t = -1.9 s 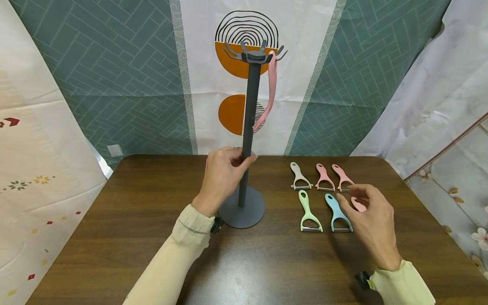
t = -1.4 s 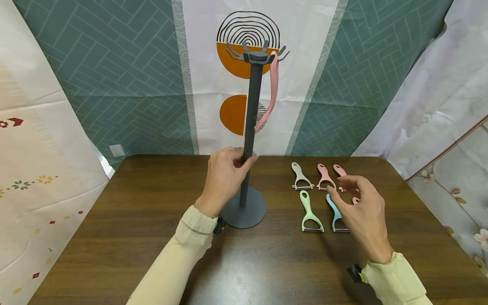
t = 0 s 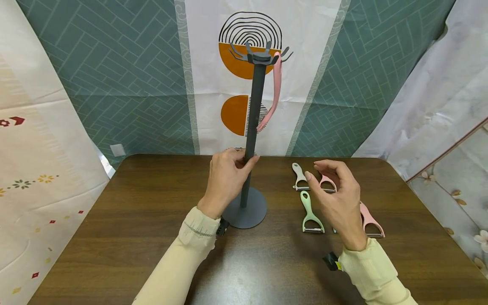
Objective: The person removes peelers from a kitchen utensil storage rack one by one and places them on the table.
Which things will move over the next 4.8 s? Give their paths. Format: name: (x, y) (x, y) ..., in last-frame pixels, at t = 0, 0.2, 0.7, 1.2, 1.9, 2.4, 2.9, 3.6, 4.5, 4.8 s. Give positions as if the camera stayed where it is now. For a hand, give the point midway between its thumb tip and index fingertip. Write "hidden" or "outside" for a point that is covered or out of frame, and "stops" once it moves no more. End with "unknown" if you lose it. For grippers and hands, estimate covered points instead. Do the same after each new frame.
right hand: (310, 170) (308, 168) (304, 165) (299, 160) (291, 150) (285, 145) (283, 141) (279, 134) (270, 124) (269, 122)

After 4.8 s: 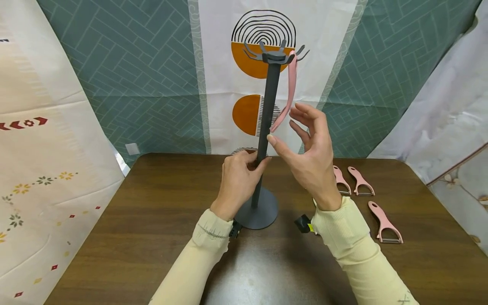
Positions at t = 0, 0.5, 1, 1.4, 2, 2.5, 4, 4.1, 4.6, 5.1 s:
pink peeler: (291, 94) (291, 95) (291, 94) (291, 94) (292, 93) (298, 89) (325, 103) (325, 107) (330, 116) (335, 123)
right hand: (282, 122) (279, 118) (277, 116) (277, 115) (279, 114) (285, 110) (310, 124) (310, 126) (316, 134) (323, 140)

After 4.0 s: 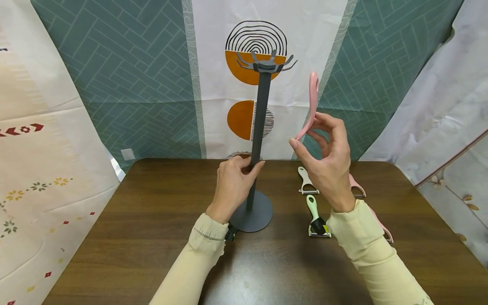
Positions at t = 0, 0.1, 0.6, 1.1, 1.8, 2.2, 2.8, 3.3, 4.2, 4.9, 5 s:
pink peeler: (313, 108) (313, 112) (319, 120) (324, 127) (332, 136) (338, 140) (345, 147) (352, 150) (364, 155) (367, 159) (368, 159)
right hand: (300, 128) (300, 130) (306, 137) (313, 143) (321, 151) (328, 156) (336, 163) (343, 166) (353, 170) (357, 174) (358, 174)

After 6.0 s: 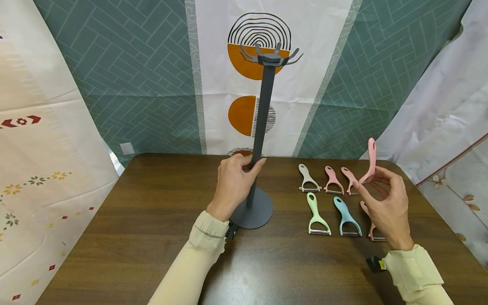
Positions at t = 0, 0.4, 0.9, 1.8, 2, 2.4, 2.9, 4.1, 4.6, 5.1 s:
pink peeler: (372, 164) (374, 165) (376, 168) (382, 174) (384, 175) (386, 178) (387, 183) (384, 193) (384, 195) (379, 198)
right hand: (364, 177) (366, 178) (369, 180) (374, 185) (376, 186) (378, 188) (383, 192) (383, 202) stops

